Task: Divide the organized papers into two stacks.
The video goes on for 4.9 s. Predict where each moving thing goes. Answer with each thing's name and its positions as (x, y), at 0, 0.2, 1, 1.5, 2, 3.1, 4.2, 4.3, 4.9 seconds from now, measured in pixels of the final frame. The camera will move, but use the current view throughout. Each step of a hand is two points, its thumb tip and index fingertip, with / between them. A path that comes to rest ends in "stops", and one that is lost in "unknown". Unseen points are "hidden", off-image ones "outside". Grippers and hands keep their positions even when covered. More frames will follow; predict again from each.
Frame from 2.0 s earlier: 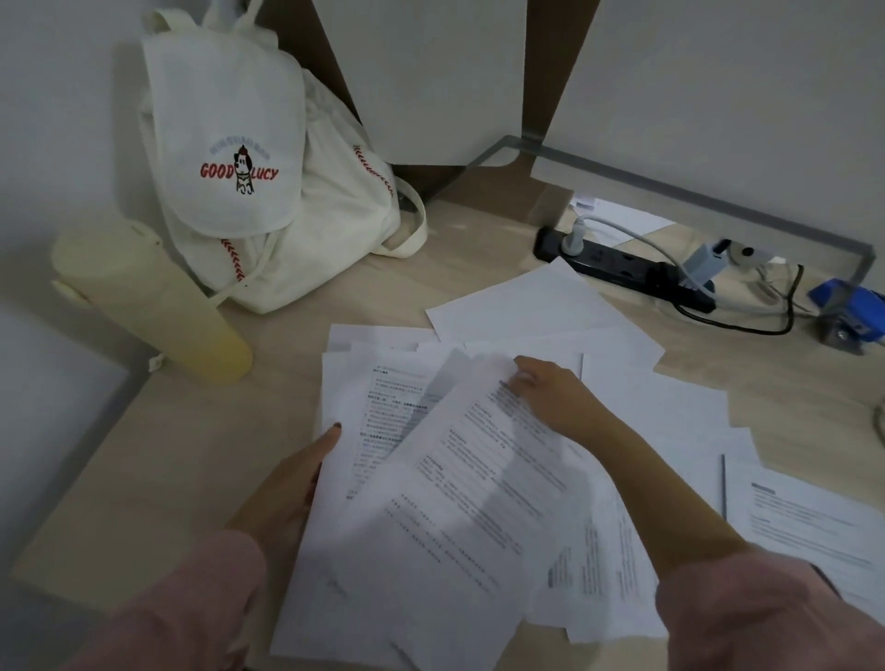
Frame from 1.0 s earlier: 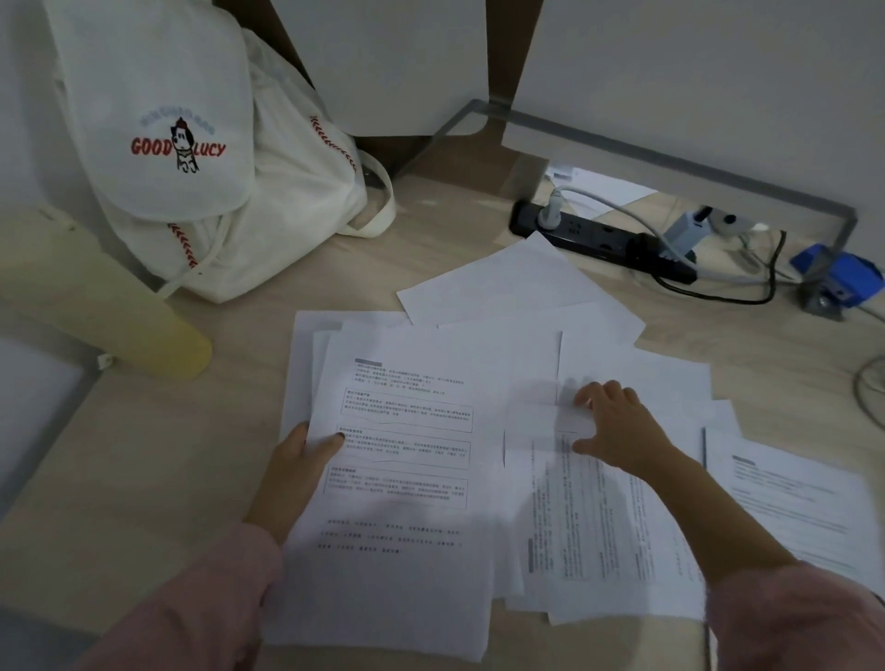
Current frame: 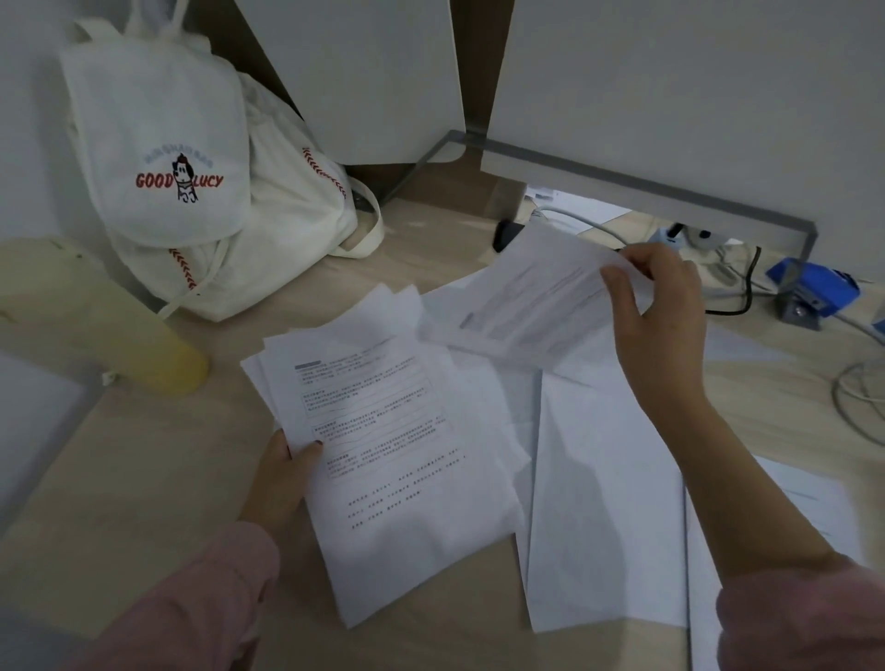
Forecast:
stack of papers with boxed text: (390, 450) (392, 455) (392, 511) (401, 480) (404, 473) (360, 490) (371, 484) (365, 484) (404, 473)
sheet with boxed text: (390, 457) (392, 462) (392, 511) hidden hidden hidden hidden hidden hidden
sheet with boxed text: (567, 304) (527, 306) (420, 374) (377, 474) (390, 468) (343, 457) hidden hidden hidden
sheet with boxed text: (608, 484) (608, 484) (608, 484) (608, 484) (608, 484) (491, 414) (431, 458) (420, 457) (402, 464)
left hand: (320, 439)/(320, 415) (321, 440)/(324, 414) (320, 452)/(331, 434) (328, 426)/(342, 426) (325, 455)/(338, 440) (336, 452)/(342, 435) (305, 416)/(333, 432) (304, 407)/(334, 430) (338, 466)/(347, 429)
right hand: (612, 264)/(610, 261) (606, 251)/(601, 258) (614, 257)/(597, 265) (483, 385)/(472, 397) (526, 457)/(571, 424) (586, 397)/(548, 378) (429, 441)/(398, 421) (409, 446)/(374, 423) (473, 421)/(480, 378)

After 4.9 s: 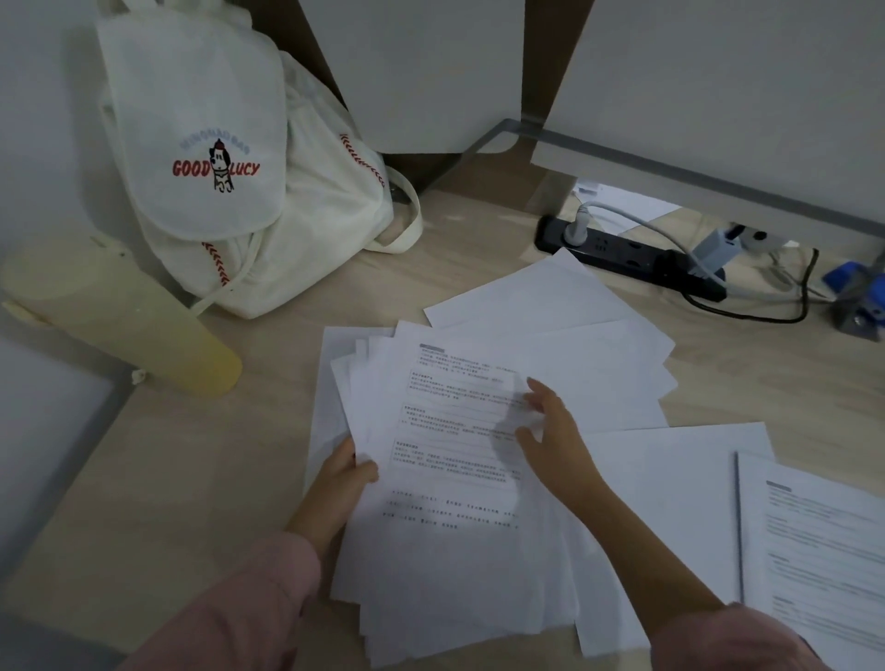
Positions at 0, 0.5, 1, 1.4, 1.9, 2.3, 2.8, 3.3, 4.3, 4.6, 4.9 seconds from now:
stack of papers with boxed text: (449, 484) (441, 489) (429, 499) (434, 506) (441, 508) (431, 571) (419, 485) (460, 525) (601, 340) (596, 398) (616, 400)
sheet with boxed text: (449, 477) (445, 484) (434, 497) (439, 506) (448, 508) (435, 579) (422, 469) hidden hidden hidden hidden
sheet with boxed text: (671, 512) (671, 512) (670, 534) (663, 527) (656, 500) (534, 446) (531, 557) (462, 542) hidden hidden hidden
left hand: (381, 476)/(388, 435) (370, 467)/(385, 447) (356, 479)/(355, 477) (362, 485)/(369, 480) (371, 480)/(382, 466) (349, 454)/(363, 440) (387, 450)/(396, 444) (405, 480)/(421, 441) (470, 363)/(490, 323) (484, 380)/(510, 343) (489, 381)/(515, 350)
right hand: (520, 430)/(526, 384) (572, 494)/(603, 448) (565, 522)/(585, 463) (561, 575)/(585, 514) (660, 438)/(636, 460) (705, 436)/(661, 428) (586, 423)/(593, 453) (553, 407)/(601, 369) (730, 379)/(700, 329) (700, 418)/(697, 370) (732, 427)/(703, 389)

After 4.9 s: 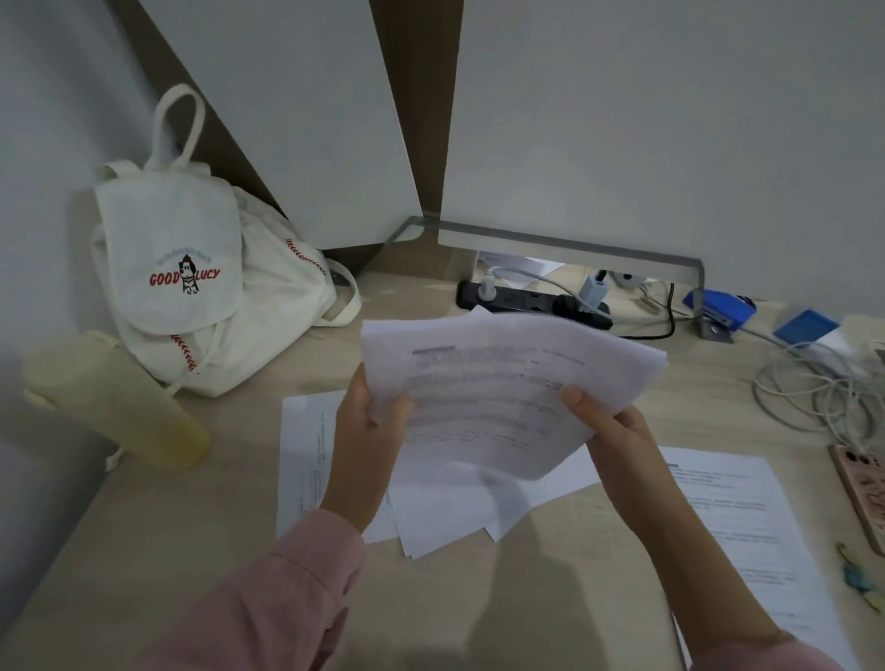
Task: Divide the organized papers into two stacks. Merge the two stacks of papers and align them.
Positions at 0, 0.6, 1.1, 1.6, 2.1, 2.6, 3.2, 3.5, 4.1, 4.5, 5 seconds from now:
stack of papers with boxed text: (491, 394) (486, 422) (592, 520) (763, 577) (730, 560) (710, 529) stops
stack of papers with dense text: (456, 505) (456, 505) (456, 505) (456, 505) (456, 505) (456, 505) (499, 433) (490, 432) (534, 431) (554, 493) (553, 539)
left hand: (406, 399)/(417, 371) (419, 447)/(425, 416) (531, 474)/(544, 477) (689, 559)/(703, 574) (690, 550)/(658, 513) (615, 517)/(593, 478) (391, 488)/(383, 475) (402, 476)/(401, 472) (445, 506)/(467, 480) (491, 581)/(452, 481) (448, 491)/(452, 496)
right hand: (565, 398)/(549, 379) (541, 463)/(531, 441) (659, 506)/(642, 499) (828, 574)/(809, 582) (789, 563)/(763, 547) (742, 514)/(738, 485) (572, 477)/(586, 456) (570, 490)/(563, 480) (550, 451)/(533, 431) (565, 534)/(548, 511) (565, 539)/(557, 542)

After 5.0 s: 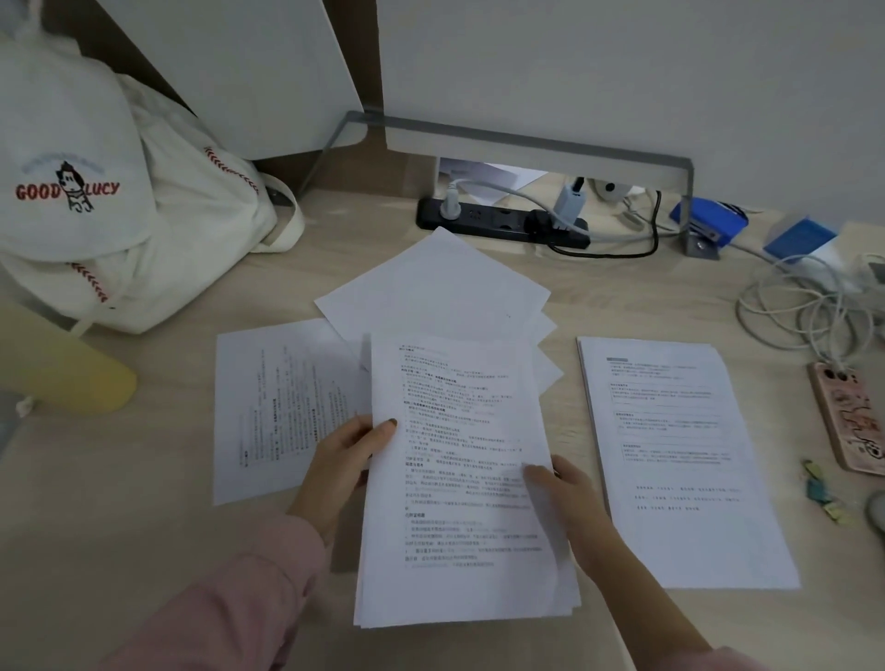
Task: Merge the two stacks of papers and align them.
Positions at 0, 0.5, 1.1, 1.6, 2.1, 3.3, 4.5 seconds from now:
stack of papers with dense text: (463, 477) (455, 476) (456, 471) (450, 463) (456, 467) (409, 482) (326, 480)
left hand: (393, 424)/(401, 430) (368, 428)/(388, 437) (362, 426)/(394, 432) (358, 410)/(371, 426) (358, 414)/(392, 416) (331, 452)/(332, 432) (214, 518)/(216, 503)
right hand: (523, 467)/(516, 471) (526, 482)/(536, 496) (517, 473)/(520, 487) (508, 462)/(500, 464) (514, 470)/(500, 473) (497, 429)/(493, 418) (415, 428)/(414, 375)

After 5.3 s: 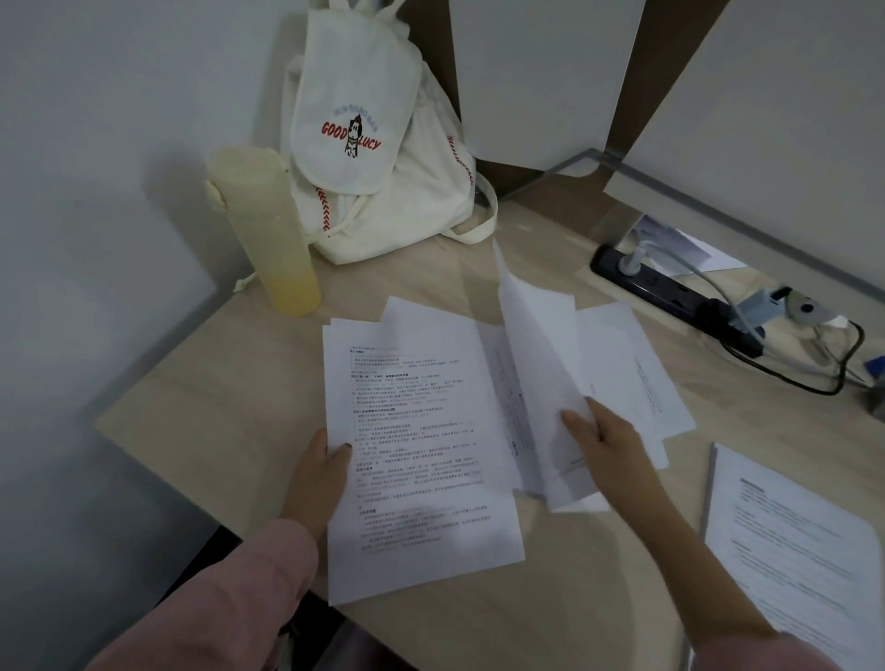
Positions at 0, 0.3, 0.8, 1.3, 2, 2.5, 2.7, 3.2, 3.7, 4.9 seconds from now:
stack of papers with dense text: (418, 450) (394, 464) (386, 476) (401, 474) (391, 442) (389, 422) (392, 416) (450, 463) (463, 450) (434, 446)
sheet with dense text: (546, 374) (470, 416) (557, 364) (539, 413) (517, 494) (498, 496) (482, 492) (467, 468) (467, 452) (435, 433)
sheet with boxed text: hidden (600, 395) (600, 395) (600, 395) (600, 395) (600, 395) (600, 395) (600, 395) (593, 450) hidden
left hand: (348, 441)/(354, 428) (351, 444)/(356, 427) (351, 445)/(360, 432) (370, 446)/(376, 431) (365, 441)/(369, 424) (386, 442)/(377, 423) (380, 450)/(380, 421) (394, 448)/(391, 430) (397, 444)/(392, 431) (362, 451)/(365, 429)
right hand: (564, 407)/(557, 425) (475, 472)/(457, 422) (619, 399)/(606, 345) (621, 474)/(618, 452) (598, 389)/(572, 371) (602, 486)/(622, 475) (591, 509)/(613, 498) (633, 466)/(660, 454) (536, 525)/(522, 511) (579, 476)/(581, 416)

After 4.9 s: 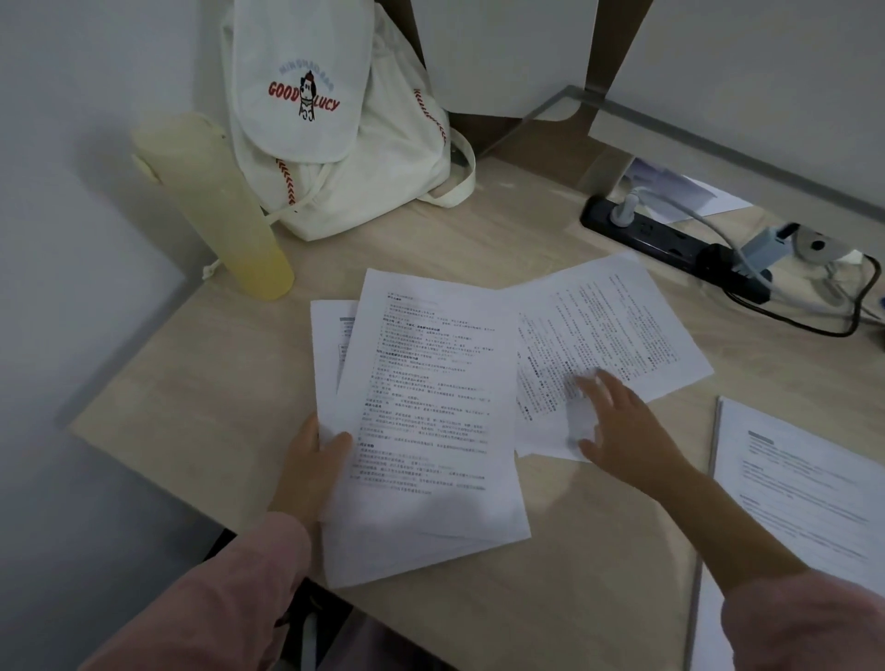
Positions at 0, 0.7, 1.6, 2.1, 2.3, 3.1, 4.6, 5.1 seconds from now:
stack of papers with dense text: (422, 422) (425, 421) (414, 404) (368, 415) (410, 422) (429, 426) (530, 389) (603, 376)
sheet with dense text: (595, 339) (595, 337) (601, 313) (399, 423) (373, 413) (412, 421) hidden hidden
sheet with dense text: (542, 432) (542, 432) (542, 432) (542, 432) (542, 432) (569, 366) hidden hidden
left hand: (346, 433)/(349, 410) (352, 426)/(349, 407) (342, 426)/(340, 404) (339, 410)/(360, 407) (366, 412)/(362, 404) (363, 433)/(363, 402) (478, 419)/(489, 382) (502, 383)/(528, 362)
right hand: (577, 441)/(576, 379) (592, 465)/(591, 408) (608, 341)/(608, 373) (389, 365)/(386, 380) (431, 353)/(429, 353) (652, 396)/(651, 391) (573, 509)/(561, 494) (710, 419)/(712, 384)

